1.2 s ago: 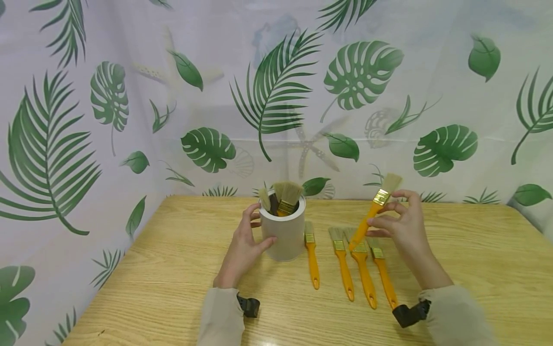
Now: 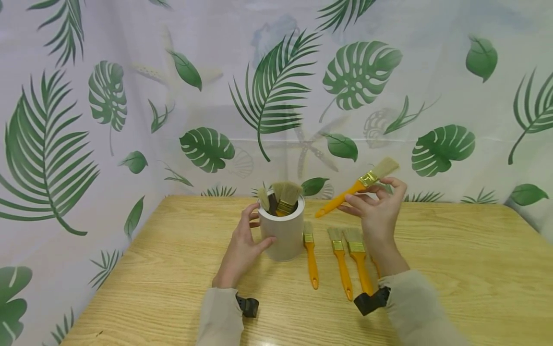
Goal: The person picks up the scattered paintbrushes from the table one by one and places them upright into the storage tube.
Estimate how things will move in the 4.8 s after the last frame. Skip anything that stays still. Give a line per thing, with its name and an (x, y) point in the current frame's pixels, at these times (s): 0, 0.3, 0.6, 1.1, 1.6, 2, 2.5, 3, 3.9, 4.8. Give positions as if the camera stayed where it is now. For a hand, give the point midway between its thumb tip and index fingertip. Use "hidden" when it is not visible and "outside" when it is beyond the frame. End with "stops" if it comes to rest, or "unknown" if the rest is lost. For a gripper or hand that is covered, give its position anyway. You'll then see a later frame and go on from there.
orange-handled paintbrush: (357, 187) (342, 180) (327, 178) (303, 186) hidden hidden hidden hidden hidden hidden
right hand: (364, 184) (350, 180) (336, 177) (313, 184) (309, 188) (335, 195) (357, 205) (371, 216) (386, 238) (384, 252)

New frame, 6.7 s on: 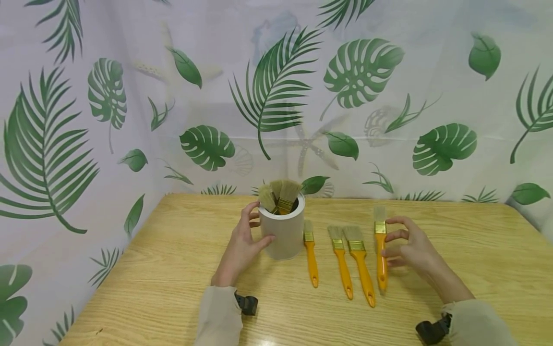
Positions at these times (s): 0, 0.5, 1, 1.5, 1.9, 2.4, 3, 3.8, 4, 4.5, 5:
orange-handled paintbrush: (381, 247) (379, 231) (379, 219) (382, 202) (377, 191) (359, 181) (327, 173) hidden hidden hidden hidden
right hand: (382, 231) (382, 218) (385, 209) (386, 200) (381, 190) (365, 180) (334, 173) (311, 188) (333, 191) (370, 216) (372, 225)

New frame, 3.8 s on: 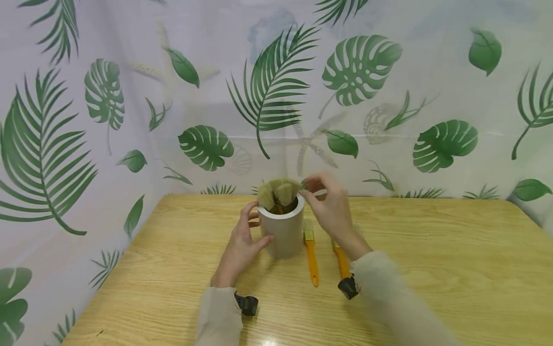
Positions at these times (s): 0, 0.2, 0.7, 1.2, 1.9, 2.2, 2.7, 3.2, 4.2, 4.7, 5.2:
wide orange-handled paintbrush: (361, 263) (361, 263) (361, 263) (361, 263) (361, 263) (361, 263) (360, 263) (363, 261) (365, 229) (363, 211) (362, 193)
right hand: (311, 186) (333, 190) (370, 214) (372, 224) (367, 234) (365, 238) (363, 248) (364, 245) (368, 214) (369, 199) (370, 188)

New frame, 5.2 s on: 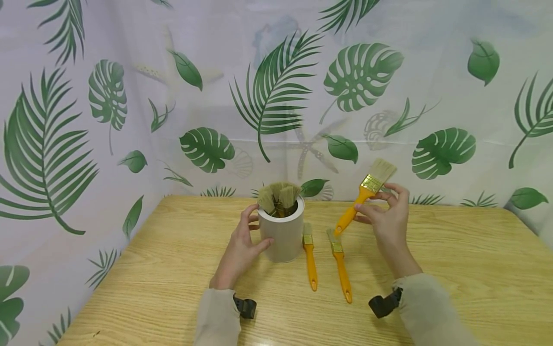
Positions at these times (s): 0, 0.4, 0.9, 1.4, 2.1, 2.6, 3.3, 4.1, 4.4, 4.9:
wide orange-handled paintbrush: (362, 198) (361, 187) (340, 178) (290, 192) hidden hidden hidden hidden hidden hidden
orange-handled paintbrush: (341, 265) (341, 265) (341, 265) (341, 265) (341, 265) (341, 265) (342, 264) (346, 258) (345, 246) (345, 227)
right hand: (370, 193) (367, 185) (347, 179) (306, 187) (349, 207) (353, 234) (345, 249) (347, 242) (348, 229) (351, 213)

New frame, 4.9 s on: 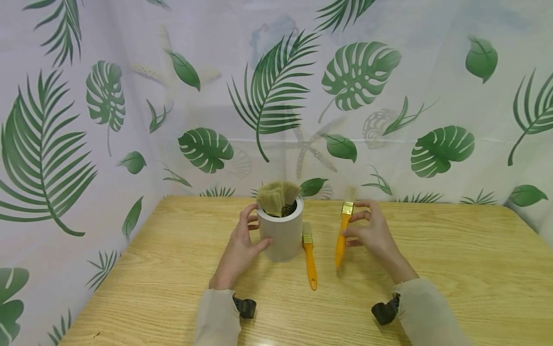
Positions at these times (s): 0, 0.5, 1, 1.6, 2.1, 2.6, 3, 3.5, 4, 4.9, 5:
orange-handled paintbrush: (344, 226) (353, 200) (351, 190) (335, 176) (305, 181) hidden hidden hidden hidden hidden hidden
right hand: (350, 212) (359, 196) (358, 187) (342, 175) (315, 180) (312, 192) (329, 192) (339, 206) (334, 224) (317, 240) (316, 242)

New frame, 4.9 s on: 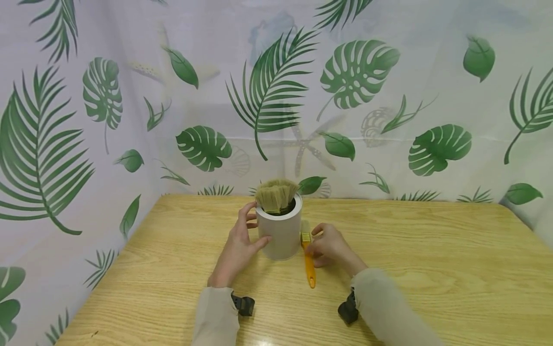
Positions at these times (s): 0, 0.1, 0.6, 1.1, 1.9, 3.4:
narrow orange-handled paintbrush: (308, 254) (308, 253) (311, 258) (315, 258) (324, 239) (334, 179)
right hand: (316, 239) (315, 240) (317, 243) (319, 242) (330, 221) (344, 176)

